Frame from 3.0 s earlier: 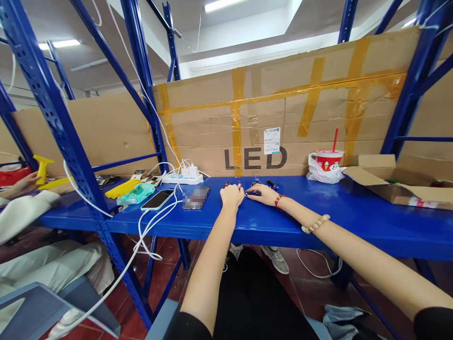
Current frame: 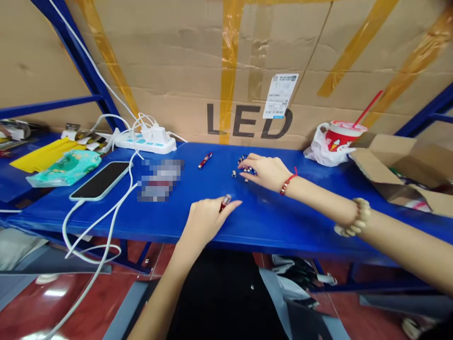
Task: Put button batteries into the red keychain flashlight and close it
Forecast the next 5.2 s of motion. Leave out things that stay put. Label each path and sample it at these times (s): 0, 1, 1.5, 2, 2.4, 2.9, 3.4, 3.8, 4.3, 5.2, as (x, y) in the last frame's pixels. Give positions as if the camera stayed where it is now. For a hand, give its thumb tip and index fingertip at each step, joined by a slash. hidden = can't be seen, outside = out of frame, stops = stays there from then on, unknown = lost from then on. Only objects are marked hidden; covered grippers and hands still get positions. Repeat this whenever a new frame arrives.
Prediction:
red keychain flashlight body: (225, 202) (226, 208) (228, 211) (236, 206) (241, 176) (237, 186) (239, 182) (239, 180) (242, 182) (237, 177)
left hand: (237, 204)/(225, 216) (236, 205)/(228, 213) (232, 205)/(227, 217) (243, 202)/(234, 209) (248, 173)/(239, 188) (242, 188)/(236, 188) (240, 182)/(238, 187) (239, 180)/(242, 182) (241, 182)/(245, 187) (239, 178)/(239, 184)
right hand: (241, 173)/(240, 170) (248, 286)/(245, 294) (245, 191)/(245, 201) (227, 176)/(224, 174) (244, 180)/(241, 182) (247, 185)/(244, 185) (244, 180)/(242, 183) (246, 174)/(244, 175) (245, 175)/(245, 171) (252, 168)/(250, 171)

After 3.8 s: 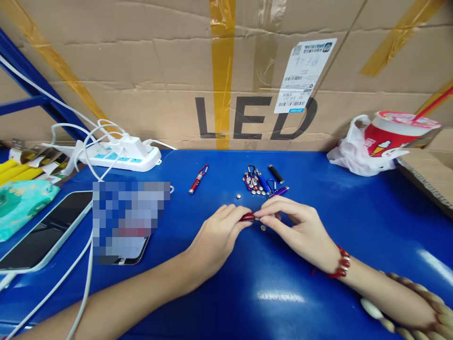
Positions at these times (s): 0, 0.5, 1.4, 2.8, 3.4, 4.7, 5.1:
red keychain flashlight body: (248, 217) (252, 223) (244, 214) (232, 204) (239, 214) (238, 213) (246, 228)
left hand: (247, 220)/(251, 219) (252, 226)/(257, 229) (247, 216)/(248, 224) (240, 204)/(243, 209) (246, 216)/(252, 217) (244, 216)/(248, 224) (247, 225)/(258, 235)
right hand: (260, 215)/(255, 217) (258, 220)/(257, 208) (268, 206)/(265, 210) (257, 226)/(253, 222) (255, 226)/(253, 228) (259, 213)/(257, 204) (254, 225)/(247, 218)

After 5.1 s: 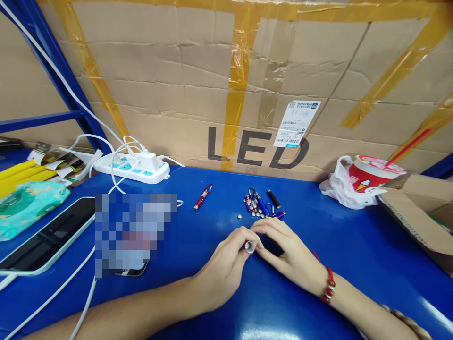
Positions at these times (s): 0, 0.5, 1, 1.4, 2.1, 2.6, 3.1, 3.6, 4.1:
red keychain flashlight body: (249, 246) (243, 239) (238, 233) (247, 250) (239, 242) (247, 251) (241, 252) (246, 252) (243, 240)
silver button battery: hidden hidden (247, 255) (251, 247) (258, 234) hidden hidden hidden hidden
left hand: (250, 244)/(260, 254) (234, 236)/(249, 227) (237, 231)/(250, 228) (253, 250)/(259, 259) (247, 242)/(251, 252) (250, 254)/(250, 265) (247, 245)/(256, 262) (246, 250)/(261, 265) (245, 246)/(254, 253)
right hand: (255, 245)/(249, 238) (259, 236)/(248, 227) (251, 259)/(243, 253) (255, 252)/(254, 254) (262, 242)/(257, 235) (266, 254)/(253, 247) (264, 257)/(260, 253) (260, 258)/(249, 253) (266, 241)/(260, 235)

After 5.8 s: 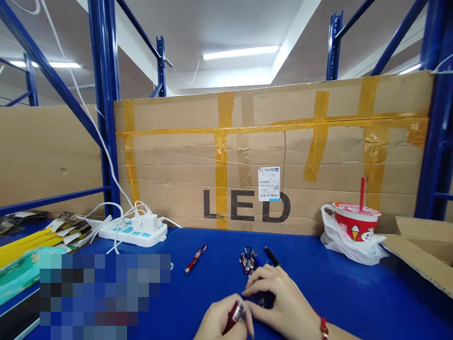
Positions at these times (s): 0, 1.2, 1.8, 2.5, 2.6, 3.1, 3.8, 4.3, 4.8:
red keychain flashlight body: (234, 315) (232, 304) (234, 308) (229, 300) stops
left hand: (251, 321)/(247, 330) (241, 315)/(246, 322) (245, 323)/(248, 332) (244, 313)/(243, 316) (244, 314)/(243, 317) (252, 304)/(244, 316) (254, 305)/(245, 319) (244, 311)/(247, 318) (242, 312)/(247, 319)
right hand: (244, 302)/(240, 301) (236, 316)/(237, 308) (237, 311)/(238, 313) (238, 314)/(239, 319) (237, 316)/(239, 321) (238, 314)/(239, 319) (238, 313)/(239, 316) (238, 317)/(240, 318) (234, 314)/(244, 328)

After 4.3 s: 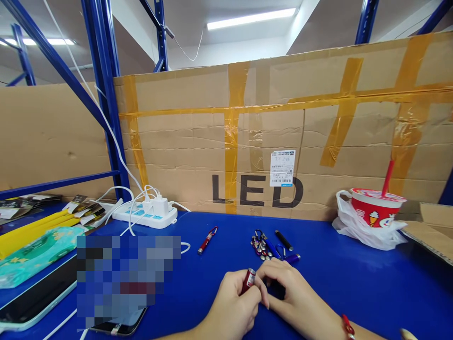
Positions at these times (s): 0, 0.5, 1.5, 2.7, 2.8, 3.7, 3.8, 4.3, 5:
left hand: (263, 290)/(266, 296) (261, 291)/(266, 297) (258, 299)/(265, 300) (259, 297)/(263, 300) (259, 297)/(263, 298) (255, 300)/(262, 301) (256, 300)/(261, 300) (259, 295)/(265, 301) (261, 294)/(265, 301)
right hand: (253, 294)/(255, 295) (250, 291)/(260, 304) (251, 289)/(258, 303) (256, 293)/(259, 298) (254, 291)/(258, 298) (256, 292)/(262, 298) (255, 291)/(262, 299) (256, 285)/(260, 298) (257, 285)/(258, 288)

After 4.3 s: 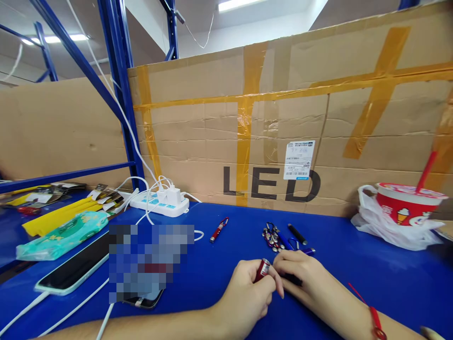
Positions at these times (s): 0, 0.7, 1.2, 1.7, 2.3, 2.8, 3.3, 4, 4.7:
red keychain flashlight body: (262, 270) (262, 270) (266, 281) (263, 277) (265, 284) (261, 279) (261, 280) (262, 277) (258, 273)
left hand: (274, 284)/(280, 290) (277, 283)/(280, 290) (278, 288)/(276, 307) (282, 285)/(289, 306) (278, 289)/(286, 314) (275, 293)/(277, 302) (272, 292)/(266, 296) (277, 285)/(278, 296) (270, 280)/(282, 293)
right hand: (269, 275)/(274, 287) (271, 275)/(272, 277) (280, 286)/(278, 282) (279, 281)/(273, 273) (284, 282)/(273, 280) (279, 293)/(274, 285) (280, 287)/(270, 282) (280, 281)/(280, 274) (277, 264)/(270, 257)

